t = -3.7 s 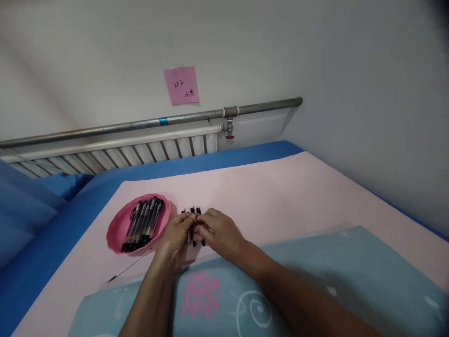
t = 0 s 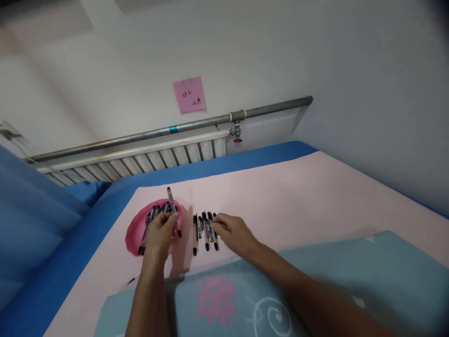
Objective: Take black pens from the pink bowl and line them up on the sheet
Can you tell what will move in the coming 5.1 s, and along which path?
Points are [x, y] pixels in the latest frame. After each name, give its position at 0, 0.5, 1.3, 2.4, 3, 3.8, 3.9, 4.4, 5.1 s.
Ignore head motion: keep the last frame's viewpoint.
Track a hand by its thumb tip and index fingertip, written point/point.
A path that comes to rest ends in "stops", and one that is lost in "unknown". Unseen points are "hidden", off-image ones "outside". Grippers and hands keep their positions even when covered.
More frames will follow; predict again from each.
black gel pen: [174, 211] [198, 225] [200, 228] [202, 229] [203, 224] [203, 229] [209, 228] [222, 223] [223, 230]
black pen cap: hidden hidden [173, 228] [175, 230] [176, 228] [171, 227] [172, 228] [174, 228] [193, 229]
thin ink refill: hidden hidden hidden hidden hidden [182, 214] [183, 215] [189, 219] [218, 217]
left hand: [181, 212]/[178, 220] [186, 206]/[187, 205] [181, 208]/[184, 206] [184, 210]/[183, 210] [185, 210]/[181, 212] [176, 207]/[173, 210] unknown
right hand: [213, 224]/[212, 229] [209, 239]/[210, 244] [212, 237]/[208, 243] [208, 232]/[207, 241] [211, 232]/[214, 232] [213, 235]/[212, 238] [218, 231]/[217, 233] [227, 228]/[226, 228] [224, 229]/[221, 229]

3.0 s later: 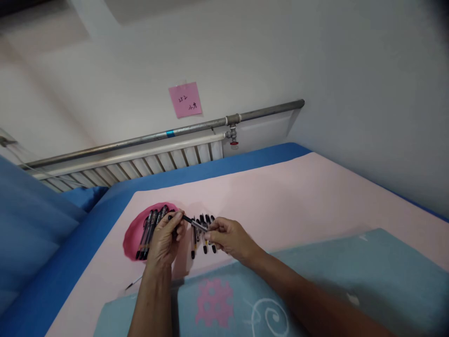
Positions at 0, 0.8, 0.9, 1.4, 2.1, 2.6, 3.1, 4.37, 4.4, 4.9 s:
black gel pen: [200, 227] [200, 232] [206, 231] [219, 226] [220, 232] stops
black pen cap: [173, 232] [168, 231] [169, 231] [172, 232] [190, 232] [202, 235] [206, 236] [227, 218] [227, 219] [225, 227]
thin ink refill: hidden [179, 218] [180, 219] [186, 222] [216, 219] [222, 230] hidden [222, 227] stops
left hand: [182, 214]/[178, 216] [173, 211]/[170, 214] unknown
right hand: [207, 235]/[211, 235] [210, 238]/[209, 241] [215, 233]/[214, 235] [224, 230]/[223, 230] [221, 231]/[218, 231] [222, 221]/[218, 225] [220, 226]/[215, 227] [232, 222]/[230, 222] [232, 223]/[231, 223] [229, 224]/[228, 226]

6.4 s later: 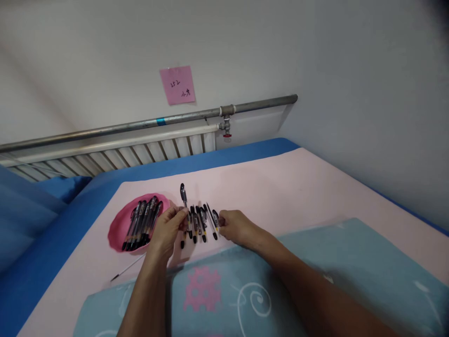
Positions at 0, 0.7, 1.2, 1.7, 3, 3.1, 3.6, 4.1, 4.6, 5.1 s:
black gel pen: [187, 209] [199, 225] [200, 228] [199, 229] [197, 224] [197, 224] [197, 225] [199, 219] [224, 213] [222, 219]
black pen cap: hidden hidden hidden [170, 228] [168, 224] [167, 224] [164, 221] [171, 223] [165, 222] hidden
thin ink refill: hidden hidden hidden hidden hidden hidden hidden hidden [182, 213] [205, 220]
left hand: [189, 208]/[186, 215] [185, 202]/[190, 200] [172, 203]/[175, 203] [181, 204]/[184, 204] [177, 203]/[180, 201] [176, 203]/[179, 201] [171, 201]/[172, 201] [179, 205]/[179, 203] [170, 203]/[169, 205] [196, 209]/[195, 213]
right hand: [224, 229]/[221, 228] [204, 233]/[206, 241] [204, 235]/[203, 242] [202, 236]/[204, 241] [198, 227]/[199, 223] [200, 219]/[195, 227] [200, 225]/[202, 230] [203, 222]/[205, 227] [226, 214]/[225, 217] [215, 215]/[215, 224]

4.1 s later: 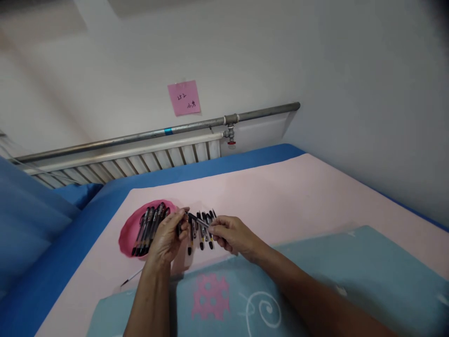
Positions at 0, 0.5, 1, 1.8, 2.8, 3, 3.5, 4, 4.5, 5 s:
black gel pen: [206, 226] [230, 220] [228, 225] stops
black pen cap: [179, 229] [174, 229] hidden hidden hidden [202, 239] [208, 241] [211, 236] [222, 226] [229, 220]
thin ink refill: hidden [190, 219] [212, 227] [230, 225] [228, 225] hidden hidden hidden hidden hidden
left hand: [187, 211]/[187, 209] [178, 210]/[177, 211] [203, 215]/[201, 219] [206, 216]/[205, 221] [210, 218]/[205, 219] [215, 220]/[210, 222] [216, 220]/[217, 222] [213, 217]/[209, 212] [214, 214]/[212, 209] [148, 222]/[142, 221]
right hand: [210, 228]/[212, 233] [232, 221]/[231, 224] [221, 222]/[221, 231] [233, 223]/[229, 224] [231, 224]/[228, 225] [223, 221]/[219, 222] [230, 226]/[225, 225] [216, 231]/[214, 232] [213, 230]/[210, 226] [233, 223]/[232, 221]

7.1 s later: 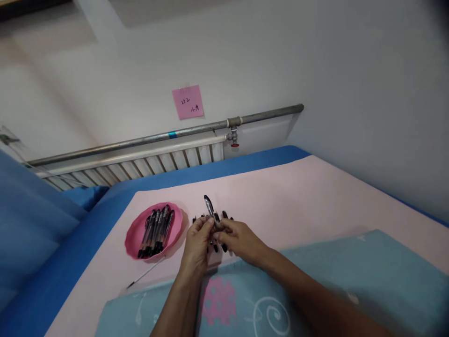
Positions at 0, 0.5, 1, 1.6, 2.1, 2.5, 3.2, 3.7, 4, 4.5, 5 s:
black gel pen: [213, 218] [213, 219] [213, 221] [165, 223] hidden hidden [201, 230] [209, 228] [210, 233] [212, 232] [235, 206]
left hand: [215, 217]/[213, 219] [214, 218]/[212, 220] [214, 217]/[213, 220] [176, 208]/[174, 216] unknown
right hand: [217, 235]/[216, 236] [217, 235]/[215, 236] [217, 237]/[217, 239] [262, 186]/[252, 197] [290, 176]/[268, 191] [285, 177]/[266, 191] [214, 241]/[216, 248] [218, 236]/[220, 248] [216, 239]/[217, 249] [214, 235]/[215, 242] [239, 212]/[245, 216]

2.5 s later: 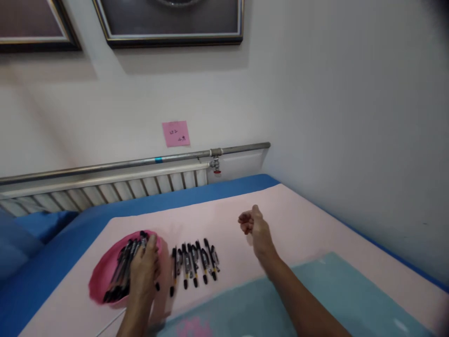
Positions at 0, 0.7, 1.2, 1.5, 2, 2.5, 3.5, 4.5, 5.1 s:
black gel pen: hidden [179, 260] [187, 258] [188, 263] [190, 262] [213, 234] [211, 248] [219, 244] [219, 253]
thin ink refill: hidden hidden hidden hidden hidden hidden [194, 234] [180, 233] [183, 236]
right hand: [254, 206]/[241, 218] [192, 272]/[193, 280] [195, 266]/[198, 279] [193, 270]/[194, 281] [191, 265]/[193, 273] [216, 239]/[221, 243] [212, 245]/[214, 251] [223, 240]/[223, 244] [225, 248]/[223, 252]

